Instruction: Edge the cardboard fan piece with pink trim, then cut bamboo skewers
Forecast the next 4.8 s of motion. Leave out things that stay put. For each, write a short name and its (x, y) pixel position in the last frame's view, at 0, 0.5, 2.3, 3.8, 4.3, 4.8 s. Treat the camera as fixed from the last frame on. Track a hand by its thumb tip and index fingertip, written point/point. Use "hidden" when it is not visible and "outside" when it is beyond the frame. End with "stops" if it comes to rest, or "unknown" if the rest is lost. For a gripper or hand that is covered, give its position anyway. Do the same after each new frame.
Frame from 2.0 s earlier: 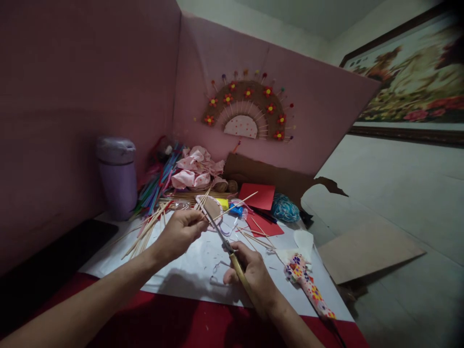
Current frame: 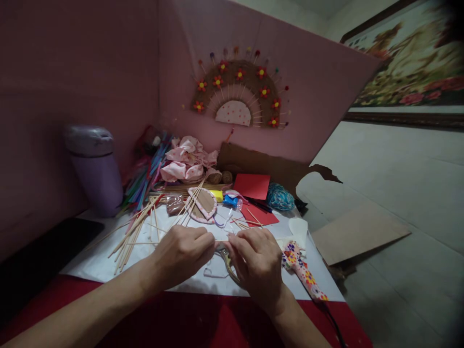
bamboo skewer: (220, 241) (213, 242) (168, 167) hidden hidden hidden
left hand: (212, 246)/(205, 253) (210, 243)/(204, 255) (181, 153)/(183, 155) (214, 200)/(212, 207) (212, 206)/(209, 212) (214, 209)/(215, 224)
right hand: (228, 243)/(229, 242) (225, 242)/(227, 249) (229, 238)/(225, 233) (226, 243)/(221, 240) (224, 245)/(219, 242) (210, 255)/(207, 259)

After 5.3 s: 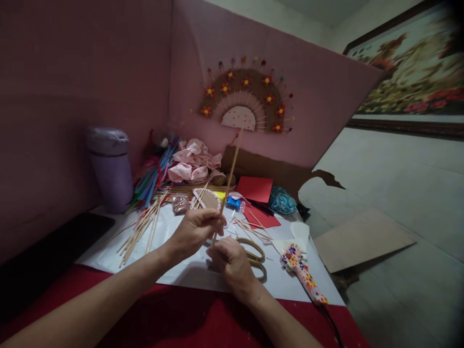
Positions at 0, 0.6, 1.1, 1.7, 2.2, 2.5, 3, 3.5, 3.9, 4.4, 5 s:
gold-handled scissors: (242, 251) (242, 251) (226, 250) (230, 252) (261, 226) (262, 220) (258, 225) (261, 225) (238, 231) (236, 237) (235, 238)
bamboo skewer: (227, 193) (219, 196) (219, 195) (210, 195) (204, 195) (221, 231) (229, 256) (224, 238) (197, 202) (208, 218) (209, 219)
left hand: (226, 221)/(225, 227) (218, 222)/(217, 226) (216, 221)/(218, 226) (213, 217)/(213, 221) (214, 211)/(211, 215) (228, 244)/(223, 249) (239, 270)/(230, 276) (235, 234)/(231, 247) (210, 200)/(207, 208) (217, 217)/(213, 227) (218, 220)/(214, 228)
right hand: (211, 250)/(210, 259) (226, 239)/(223, 245) (231, 241)/(232, 248) (245, 262)/(242, 249) (247, 229)/(253, 227) (247, 225)/(252, 218) (238, 235)/(251, 227) (247, 227)/(251, 222) (239, 248)/(232, 235) (241, 255)/(229, 241) (241, 256)/(228, 242)

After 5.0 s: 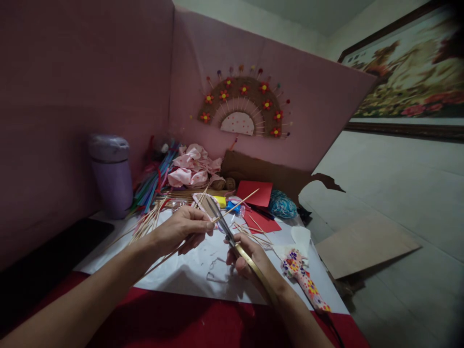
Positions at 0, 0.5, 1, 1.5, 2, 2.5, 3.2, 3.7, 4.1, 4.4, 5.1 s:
left hand: (216, 225)/(212, 234) (215, 225)/(211, 234) (218, 222)/(211, 234) (214, 218)/(202, 233) (212, 224)/(205, 232) (210, 221)/(207, 232) (212, 217)/(206, 225) stops
right hand: (240, 263)/(227, 247) (234, 262)/(226, 246) (223, 261)/(229, 247) (220, 261)/(229, 248) (220, 267)/(228, 249) (220, 260)/(228, 246) stops

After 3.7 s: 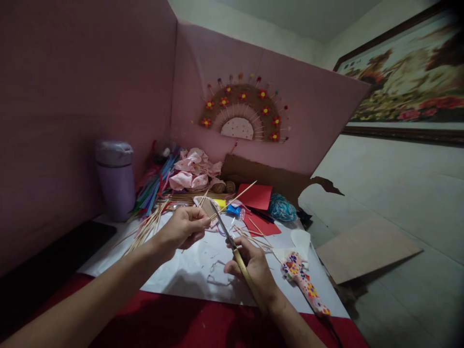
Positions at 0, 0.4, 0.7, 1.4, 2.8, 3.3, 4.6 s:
gold-handled scissors: (232, 246) (233, 243) (233, 245) (231, 246) (227, 255) stops
bamboo skewer: (210, 218) (209, 218) (209, 218) (207, 219) (217, 229) (224, 243) (220, 244)
left hand: (213, 219)/(203, 226) (210, 220)/(207, 228) (213, 217)/(203, 226) (211, 217)/(204, 227) (218, 230)/(215, 238) (225, 245)/(215, 251) (226, 244)/(215, 251)
right hand: (220, 267)/(229, 252) (220, 263)/(229, 252) (219, 265)/(229, 253) (219, 264)/(228, 253) (245, 243)/(240, 240) (238, 246)/(234, 241) (245, 237)/(241, 240)

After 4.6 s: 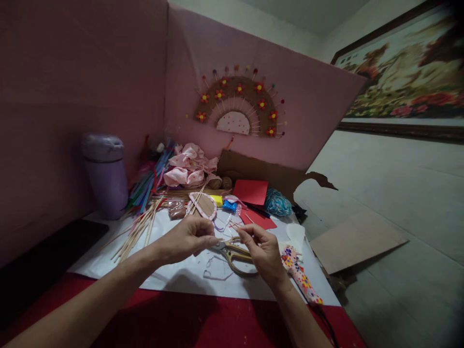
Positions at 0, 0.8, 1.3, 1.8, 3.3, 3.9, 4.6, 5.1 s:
bamboo skewer: (215, 240) (174, 216) (155, 220) (139, 224) hidden hidden hidden hidden
bamboo skewer: hidden (180, 230) (180, 230) (180, 230) (180, 227) (209, 223) (244, 213) (234, 208)
left hand: (222, 240)/(211, 247) (185, 188)/(182, 191) unknown
right hand: (240, 232)/(237, 235) (231, 237)/(225, 233) (230, 239)/(225, 236) (228, 241)/(223, 239) (225, 243)/(220, 243) (224, 243)/(219, 243) (214, 244)/(210, 245) (213, 244)/(210, 256)

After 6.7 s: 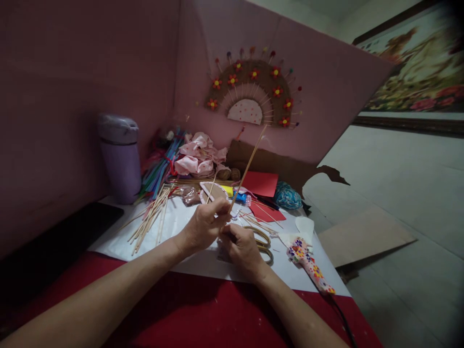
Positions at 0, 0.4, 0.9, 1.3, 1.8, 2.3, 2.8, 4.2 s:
gold-handled scissors: (248, 241) (248, 241) (248, 241) (248, 241) (237, 237) (250, 235) (260, 222) (251, 227)
bamboo skewer: (244, 175) (238, 181) (235, 179) (236, 182) (237, 179) (228, 181) (228, 183) (215, 190)
left hand: (229, 215)/(227, 219) (231, 206)/(233, 210) (235, 198)/(235, 208) (239, 197)/(235, 211) (238, 195)/(231, 211) (230, 196)/(229, 204) (231, 195)/(230, 204) (222, 191)/(212, 203)
right hand: (222, 233)/(220, 241) (220, 234)/(218, 241) (221, 234)/(221, 245) (221, 235)/(220, 245) (253, 240)/(246, 237) (276, 253)/(257, 234) (251, 241)/(256, 224) (251, 251)/(247, 235)

